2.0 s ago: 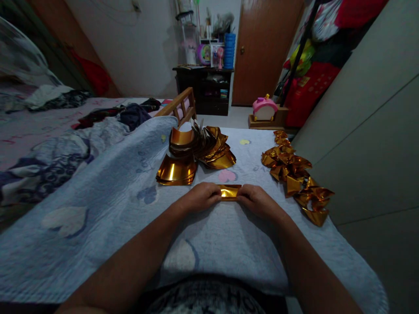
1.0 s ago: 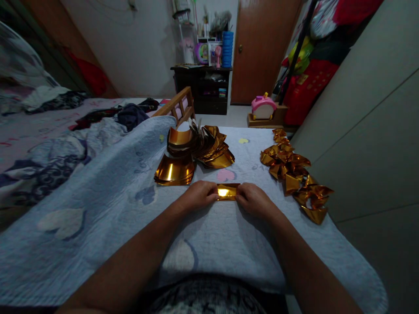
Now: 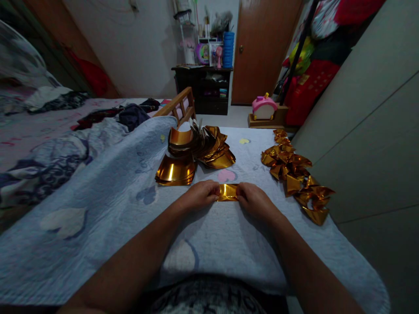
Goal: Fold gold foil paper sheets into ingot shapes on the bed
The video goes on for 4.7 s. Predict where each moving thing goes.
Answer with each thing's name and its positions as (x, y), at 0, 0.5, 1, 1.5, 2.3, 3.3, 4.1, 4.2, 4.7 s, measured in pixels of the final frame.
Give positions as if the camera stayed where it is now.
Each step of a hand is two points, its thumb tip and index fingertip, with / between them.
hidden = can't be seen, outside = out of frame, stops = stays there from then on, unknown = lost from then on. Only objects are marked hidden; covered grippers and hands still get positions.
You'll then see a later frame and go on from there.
right hand: (239, 195)/(237, 197) (231, 196)/(230, 197) (226, 195)/(232, 192) (238, 196)/(239, 182) (233, 195)/(233, 194) (233, 195)/(234, 194) (232, 195)/(233, 194) (229, 196)/(231, 195) (231, 196)/(232, 190)

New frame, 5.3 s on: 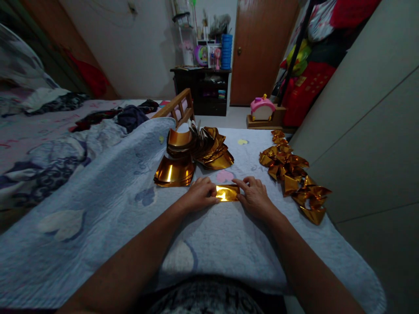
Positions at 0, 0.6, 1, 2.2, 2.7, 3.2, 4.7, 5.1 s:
gold foil paper sheet: (225, 193) (227, 193) (226, 193) (225, 193) (227, 191) (228, 183) (228, 174) (225, 181)
left hand: (218, 200)/(213, 199) (217, 200)/(213, 199) (218, 201)/(214, 198) (218, 201)/(215, 198) (220, 199)/(216, 196) (218, 181)/(211, 188) (224, 188)/(226, 177) (219, 186)/(222, 177)
right hand: (239, 195)/(232, 181) (243, 186)/(239, 175) (235, 186)/(232, 180) (234, 189)/(229, 187) (237, 187)/(234, 189) (239, 181)/(240, 183) (225, 198)/(223, 183) (236, 184)/(239, 173)

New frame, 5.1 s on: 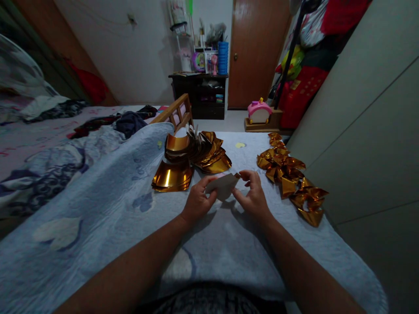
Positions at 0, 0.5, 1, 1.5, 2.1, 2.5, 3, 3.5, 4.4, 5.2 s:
left hand: (217, 189)/(219, 181) (222, 188)/(221, 182) (225, 188)/(224, 183) (224, 187)/(224, 183) (224, 189)/(223, 193) (225, 189)/(224, 192) (223, 187)/(225, 186) (223, 187)/(224, 188) (219, 183)/(222, 183) (220, 184)/(223, 179)
right hand: (234, 188)/(237, 176) (236, 184)/(235, 186) (235, 183)/(233, 186) (236, 182)/(232, 185) (233, 186)/(231, 185) (232, 186)/(228, 187) (233, 187)/(231, 187) (232, 190)/(228, 189) (238, 192)/(234, 175) (228, 203)/(224, 193)

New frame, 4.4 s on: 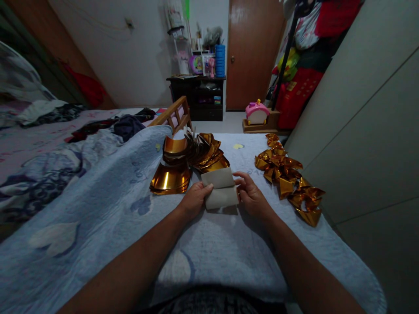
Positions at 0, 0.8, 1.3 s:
right hand: (237, 194)/(232, 176) (227, 205)/(222, 194) (225, 204)/(223, 198)

